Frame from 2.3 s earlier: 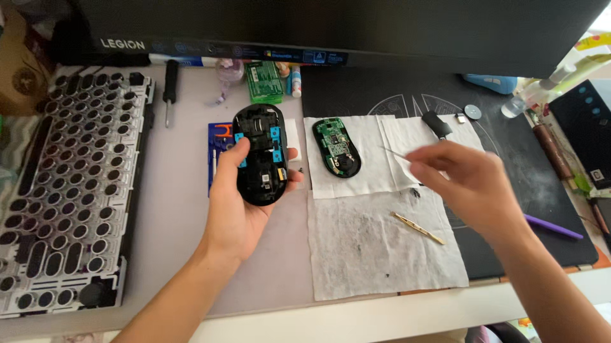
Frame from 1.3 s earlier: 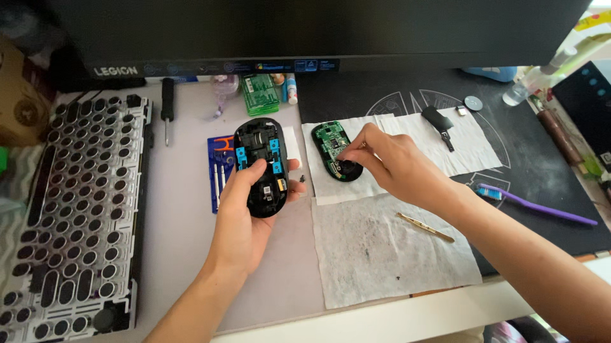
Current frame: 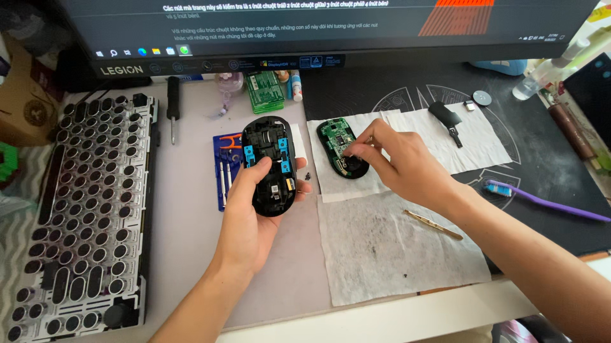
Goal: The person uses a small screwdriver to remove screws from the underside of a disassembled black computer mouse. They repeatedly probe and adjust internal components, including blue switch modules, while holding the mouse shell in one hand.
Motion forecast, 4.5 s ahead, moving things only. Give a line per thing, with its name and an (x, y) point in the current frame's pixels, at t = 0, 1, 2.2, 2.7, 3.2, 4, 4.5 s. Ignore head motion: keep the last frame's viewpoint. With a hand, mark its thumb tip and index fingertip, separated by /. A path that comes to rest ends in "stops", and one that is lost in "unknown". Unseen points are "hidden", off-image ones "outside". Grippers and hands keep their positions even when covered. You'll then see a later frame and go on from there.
black mouse shell with blue modules: (269, 166) (330, 188) (343, 196) (346, 198) (348, 203) (345, 202) (342, 201)
small silver precision screwdriver: (358, 152) (445, 260) (432, 260) (443, 258) (425, 236) (429, 245) (426, 252)
tiny black screw: hidden (409, 274) (412, 275) (418, 272) (391, 254) (386, 251) (381, 246)
left hand: (267, 162)/(285, 152) (356, 227)/(340, 182) (375, 254)/(353, 193) (377, 256)/(352, 197) (384, 258)/(363, 201) (380, 252)/(358, 198) (375, 246)/(355, 198)
right hand: (357, 148)/(358, 148) (449, 255)/(442, 259) (429, 258)/(426, 263) (441, 253)/(438, 256) (437, 223)/(426, 234) (439, 242)/(433, 243) (430, 253)/(431, 248)

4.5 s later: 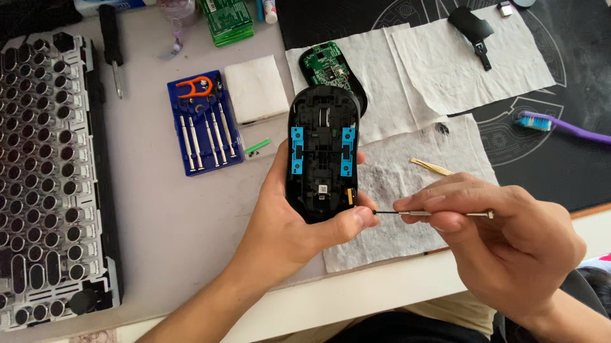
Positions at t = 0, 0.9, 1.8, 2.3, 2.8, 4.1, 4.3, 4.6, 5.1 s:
black mouse shell with blue modules: (323, 154) (341, 164) (349, 170) (350, 171) (351, 172) (354, 173) stops
small silver precision screwdriver: (434, 213) (437, 182) (389, 157) (384, 157) (385, 162) (379, 163) (378, 160) (383, 157) (381, 150)
tiny black screw: (374, 212) (370, 184) hidden hidden hidden hidden hidden hidden hidden
left hand: (366, 211)/(341, 149) (306, 161)/(348, 148) (316, 156)/(361, 157) (318, 159)/(352, 169) (317, 162)/(350, 164) (323, 164)/(348, 165) (323, 164)/(348, 165) (321, 163)/(351, 160) (324, 162)/(353, 160)
right hand: (440, 215)/(440, 208) (443, 174)/(437, 176) (383, 149)/(382, 160) (374, 153)/(374, 160) (374, 155)/(374, 160) (361, 156)/(372, 160) (360, 155)/(369, 159) (367, 151)/(375, 153) (370, 146)/(372, 146)

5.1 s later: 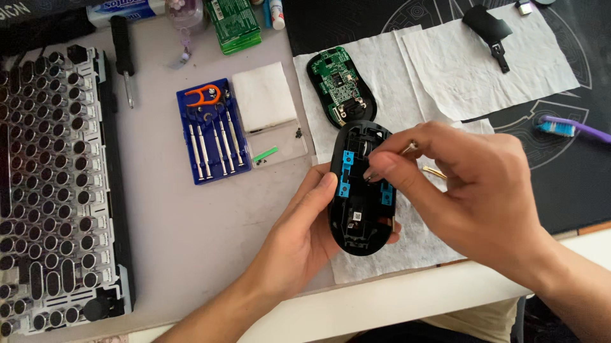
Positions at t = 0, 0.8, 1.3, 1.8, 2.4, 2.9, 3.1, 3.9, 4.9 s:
black mouse shell with blue modules: (364, 188) (365, 189) (366, 188) (368, 188) (434, 177) (348, 137) (347, 146) (339, 169) (350, 172)
small silver precision screwdriver: (391, 163) (389, 167) (398, 166) (448, 160) (542, 185) (473, 204) (492, 198) (401, 201) (439, 183)
left hand: (332, 175)/(363, 171) (335, 177)/(364, 175) (335, 177)/(364, 176) (335, 176)/(364, 176) (419, 207)/(451, 162) (369, 172)/(351, 126) (377, 207)/(350, 133) (301, 145)/(365, 141) (368, 203)/(372, 145)
right hand: (379, 158)/(382, 158) (377, 164)/(379, 164) (389, 158)/(386, 162) (439, 152)/(442, 153) (550, 174)/(544, 177) (475, 204)/(465, 204) (497, 185)/(468, 194) (400, 206)/(398, 204) (430, 183)/(423, 183)

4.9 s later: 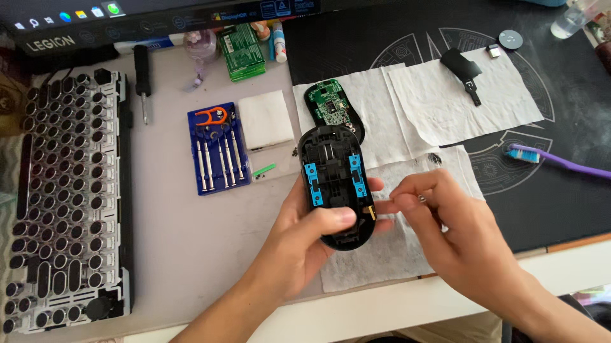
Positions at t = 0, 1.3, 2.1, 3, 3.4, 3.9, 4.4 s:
black mouse shell with blue modules: (337, 188) (343, 193) (347, 196) (349, 199) (348, 199) (346, 199) (355, 205)
small silver precision screwdriver: (416, 201) (425, 209) (441, 194) (447, 191) (446, 190) (447, 191) (411, 194)
left hand: (351, 215)/(356, 166) (319, 178)/(368, 174) (321, 178)/(376, 181) (328, 183)/(378, 183) (312, 177)/(374, 179) (303, 170)/(368, 170) (320, 187)/(373, 180)
right hand: (409, 201)/(403, 201) (402, 207)/(401, 204) (405, 203)/(408, 204) (395, 205)/(409, 207) (399, 209)/(411, 212) (485, 161)/(432, 179) (425, 193)/(402, 194)

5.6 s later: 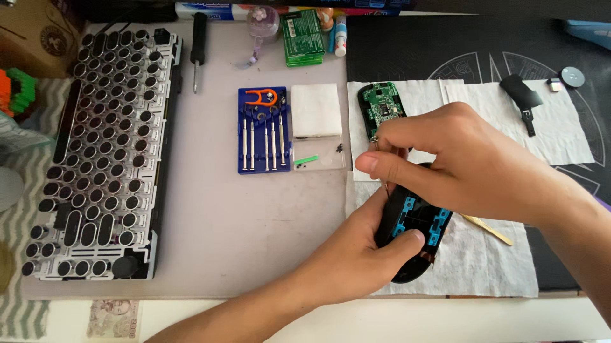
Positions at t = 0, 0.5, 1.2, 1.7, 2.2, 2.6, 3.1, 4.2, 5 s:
black mouse shell with blue modules: (416, 225) (412, 226) (406, 223) (410, 221) (414, 226) (412, 224) (400, 223) (401, 234) (413, 220)
small silver precision screwdriver: (381, 167) (373, 172) (393, 191) (377, 160) (367, 176) (383, 173) (397, 195) (359, 204) (390, 151)
left hand: (417, 232)/(425, 203) (411, 226)/(417, 206) (403, 224)/(416, 211) (404, 229)/(409, 219) (407, 233)/(402, 228) (404, 230)/(409, 220) (396, 226)/(410, 216) (405, 233)/(416, 227) (408, 231)/(405, 201)
right hand: (366, 164)/(398, 180) (364, 181)/(401, 186) (410, 192)/(386, 193) (374, 164)/(379, 170) (365, 185)/(397, 189) (385, 187)/(396, 184) (431, 201)/(389, 197) (425, 192)/(405, 210) (379, 153)/(385, 163)

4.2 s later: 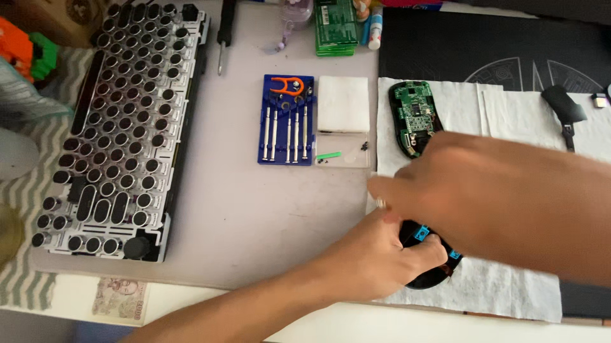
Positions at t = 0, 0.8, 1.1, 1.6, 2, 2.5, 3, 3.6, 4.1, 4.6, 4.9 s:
black mouse shell with blue modules: (432, 242) (444, 229) (443, 229) (443, 232) (445, 233) (445, 233) (445, 236) (445, 239) (441, 238) (425, 222) (429, 220)
small silver precision screwdriver: (385, 206) (427, 153) (415, 165) (422, 165) (413, 159) (414, 160) (419, 182) hidden hidden outside (552, 270)
left hand: (437, 242)/(448, 237) (440, 240)/(434, 207) (439, 239)/(433, 225) (437, 241)/(432, 216) (437, 244)/(435, 220) (438, 245)/(435, 219) (436, 247)/(437, 235) (441, 248)/(474, 248) (444, 247)/(468, 240) (430, 233)/(452, 215) (440, 228)/(457, 212)
right hand: (458, 200)/(435, 217) (416, 155)/(419, 166) (406, 176)/(413, 197) (410, 175)/(401, 191) (404, 165)/(401, 172) (409, 156)/(412, 167) (393, 185)/(380, 184) (384, 186)/(371, 183) (377, 186)/(372, 190) (564, 223)/(571, 209) (539, 277)/(557, 270)

